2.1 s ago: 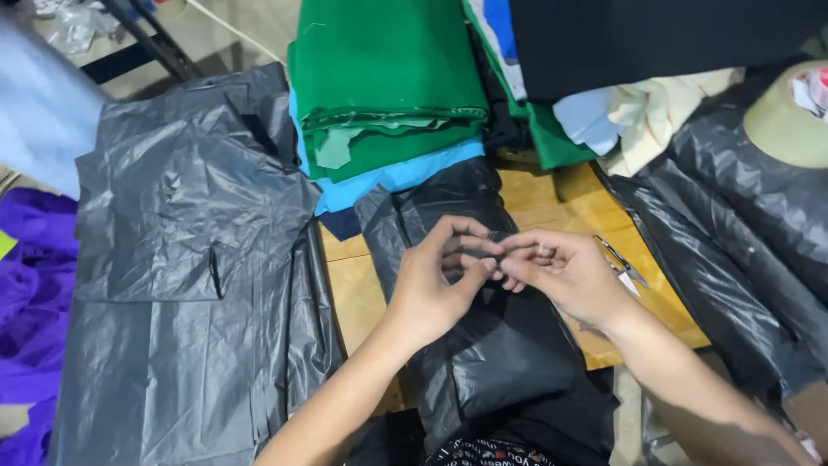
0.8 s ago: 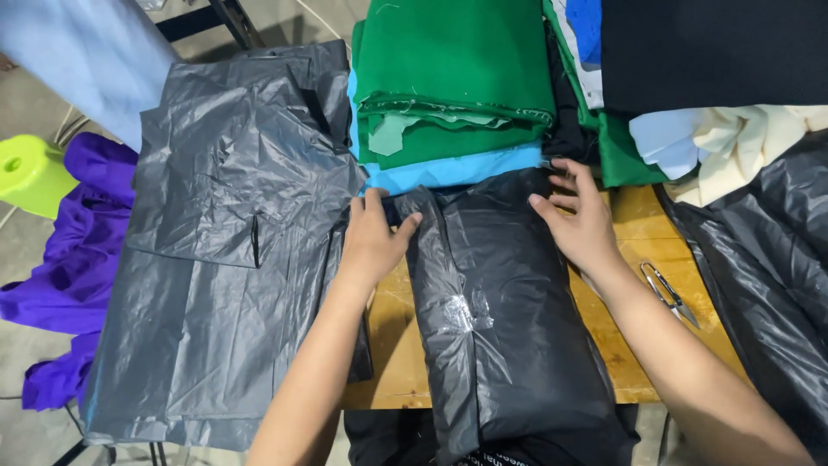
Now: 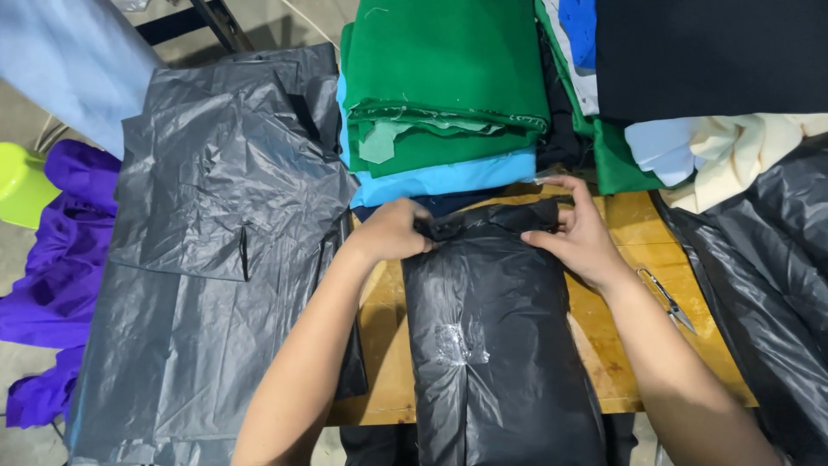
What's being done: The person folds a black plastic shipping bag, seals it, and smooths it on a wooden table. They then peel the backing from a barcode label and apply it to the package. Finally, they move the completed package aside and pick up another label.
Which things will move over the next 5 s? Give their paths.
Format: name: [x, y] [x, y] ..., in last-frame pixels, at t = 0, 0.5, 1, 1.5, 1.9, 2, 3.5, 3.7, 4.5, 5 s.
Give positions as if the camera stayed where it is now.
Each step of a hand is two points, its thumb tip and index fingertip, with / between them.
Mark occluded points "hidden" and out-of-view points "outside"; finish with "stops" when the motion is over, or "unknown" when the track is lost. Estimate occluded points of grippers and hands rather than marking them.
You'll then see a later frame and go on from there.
black plastic package: [498, 339] [498, 343] [499, 343] [498, 345] [498, 347] [498, 347] [494, 355] [493, 359] [496, 360] [502, 358]
strip of clear tape: [533, 183] [511, 184] [487, 205] [480, 224] [490, 219] [490, 219] [475, 270] [496, 226] [517, 192] [522, 189]
left hand: [432, 243]/[432, 227] [430, 252]/[436, 231] [428, 253]/[430, 230] [403, 251]/[400, 214] [411, 252]/[418, 242] [415, 253]/[422, 234] [408, 257]/[424, 227] [411, 268]/[416, 259] [501, 242]/[494, 225] [490, 243]/[499, 227]
right hand: [523, 239]/[546, 178] [508, 238]/[511, 177] [490, 260]/[493, 199] [484, 263]/[482, 220] [489, 251]/[497, 218] [490, 248]/[497, 218] [492, 269]/[483, 261] [491, 247]/[499, 222] [523, 232]/[527, 189] [528, 251]/[526, 195]

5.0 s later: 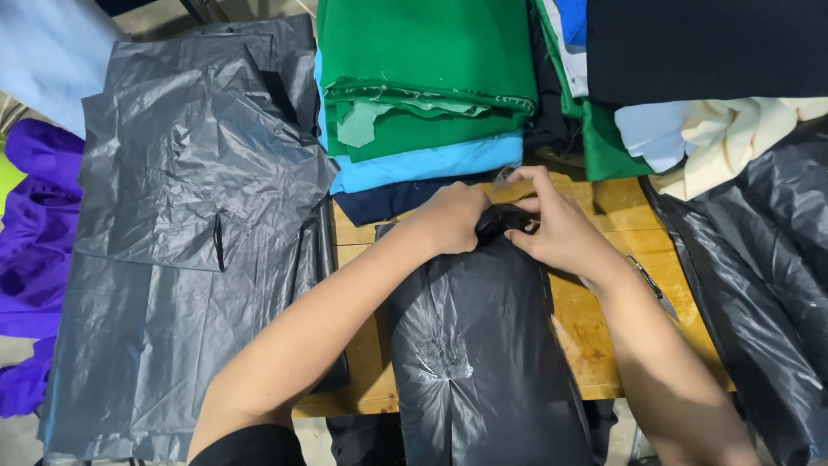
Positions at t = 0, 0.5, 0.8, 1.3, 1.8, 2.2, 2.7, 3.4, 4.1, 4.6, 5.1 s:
strip of clear tape: [503, 176] [501, 183] [492, 190] [491, 196] [510, 241] [508, 253] [510, 252] [517, 259] [512, 275] [513, 277] [511, 284]
left hand: [472, 232]/[481, 215] [469, 244]/[469, 224] [474, 240]/[467, 224] [400, 240]/[402, 195] [405, 263]/[413, 252] [409, 261]/[420, 251] [416, 244]/[421, 238] [415, 270]/[427, 270] [407, 274]/[422, 246] [407, 268]/[430, 257] [418, 283]/[425, 269]
right hand: [509, 240]/[507, 182] [512, 239]/[508, 179] [506, 240]/[496, 187] [512, 242]/[499, 186] [523, 259]/[512, 235] [516, 259]/[510, 243] [519, 258]/[515, 241] [521, 265]/[516, 245] [524, 268]/[515, 255] [524, 271]/[515, 257] [528, 277]/[514, 264]

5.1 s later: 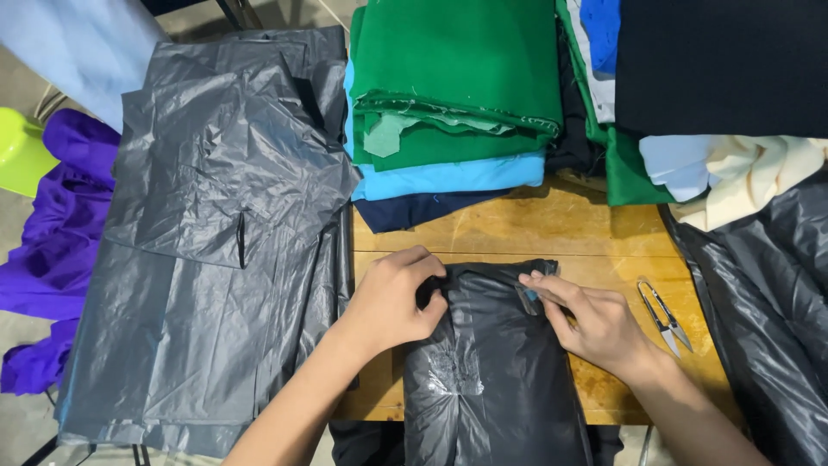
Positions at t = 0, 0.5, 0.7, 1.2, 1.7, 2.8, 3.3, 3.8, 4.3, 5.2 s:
strip of clear tape: [528, 299] [526, 305] [525, 306] [529, 314] [530, 311] [529, 298] [527, 300] [479, 245] [466, 263] [463, 261]
left hand: [435, 292]/[443, 279] [442, 297]/[461, 277] [440, 297]/[462, 283] [437, 306]/[461, 278] [448, 308]/[458, 281] [435, 311]/[454, 278] [436, 316]/[477, 278] stops
right hand: [546, 294]/[533, 280] [545, 293]/[531, 285] [546, 298]/[527, 288] [542, 313]/[532, 296] [538, 310]/[536, 292] [541, 316]/[534, 283] [560, 296]/[527, 285] [471, 232]/[481, 247] [459, 252]/[459, 262] [458, 257]/[468, 259]

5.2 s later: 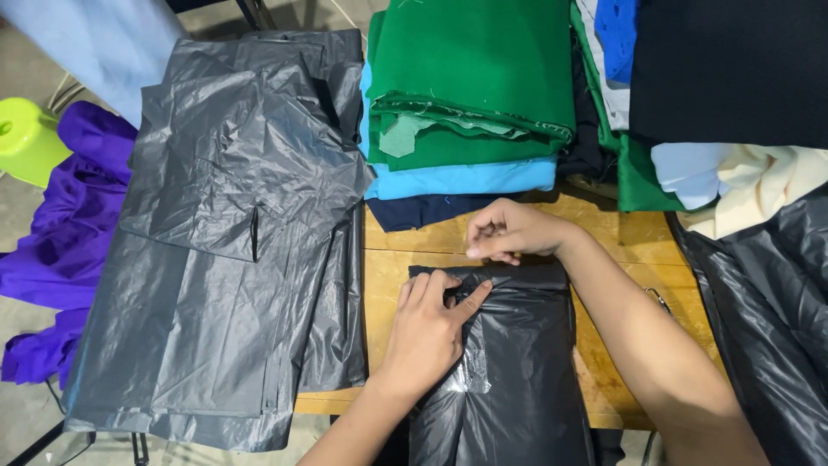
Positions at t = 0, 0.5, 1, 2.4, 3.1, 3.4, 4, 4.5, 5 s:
strip of clear tape: [474, 261] [461, 269] [469, 280] [465, 288] [471, 282] [471, 277] [475, 279] [478, 284] [480, 298]
left hand: [444, 313]/[487, 280] [444, 310]/[488, 280] [451, 299]/[440, 261] [456, 299]/[446, 263] [457, 299]/[459, 288] [455, 305]/[468, 296] [461, 301]/[464, 282] [479, 301]/[485, 261] [434, 340]/[407, 287]
right hand: [468, 257]/[478, 260] [459, 256]/[474, 273] [473, 280]/[473, 272] [467, 299]/[483, 287] [464, 267]/[471, 262] [467, 254]/[471, 249] [480, 260]/[478, 261] [486, 298]/[470, 269] [473, 321]/[467, 263]

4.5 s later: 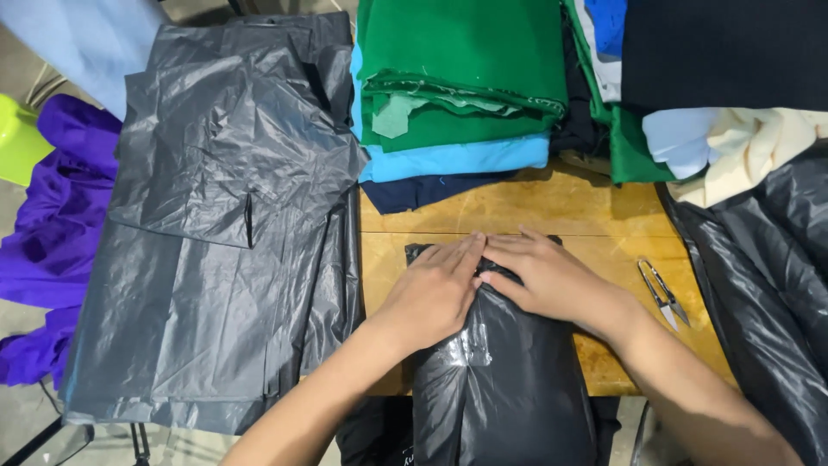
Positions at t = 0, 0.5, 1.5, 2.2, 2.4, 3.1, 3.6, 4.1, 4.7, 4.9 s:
black plastic package: [498, 352] [500, 353] [520, 330] [488, 260] [480, 256] [474, 276] [504, 222] [491, 257] [486, 278] [483, 278]
strip of clear tape: [476, 263] [478, 277] [513, 234] hidden hidden hidden hidden hidden hidden hidden
left hand: [477, 279]/[482, 240] [435, 318]/[405, 268] [471, 338]/[448, 278] [466, 291]/[449, 234] [425, 255]/[413, 226] [389, 219]/[383, 241] [389, 220]/[388, 196] [365, 272]/[385, 255] [450, 313]/[415, 254] [458, 242]/[445, 192]
right hand: [484, 277]/[467, 249] [472, 300]/[464, 243] [560, 343]/[582, 296] [642, 264]/[629, 240] [551, 229]/[576, 198] [573, 244]/[566, 241] [627, 255]/[653, 217] [610, 307]/[589, 306] [529, 300]/[532, 248] [479, 282]/[489, 217]

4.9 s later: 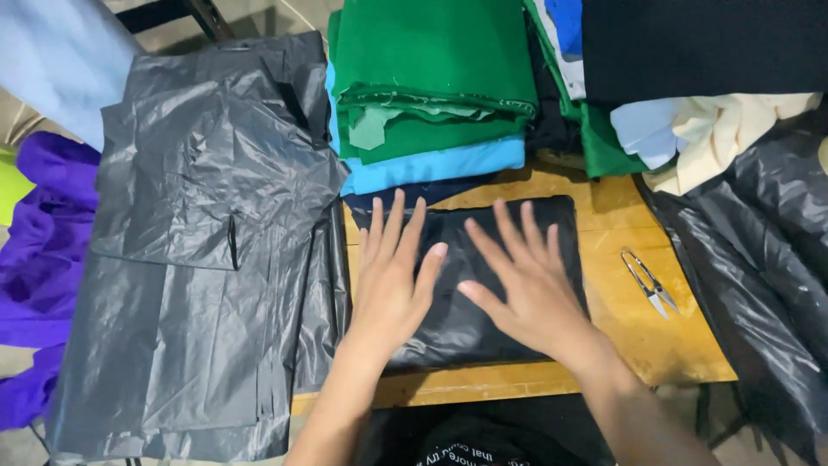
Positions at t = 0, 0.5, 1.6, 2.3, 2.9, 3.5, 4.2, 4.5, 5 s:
black plastic package: [466, 282] [467, 276] [471, 274] [495, 263] [535, 259] stops
left hand: [438, 248]/[422, 200] [414, 263]/[354, 225] [453, 264]/[425, 214] [477, 286]/[448, 223] [489, 281]/[475, 209] [635, 236]/[640, 232] outside outside outside
right hand: [464, 287]/[468, 222] [498, 267]/[511, 211] [481, 273]/[484, 214] [497, 269]/[533, 199] [532, 249]/[573, 188] [707, 314]/[691, 286] outside outside outside

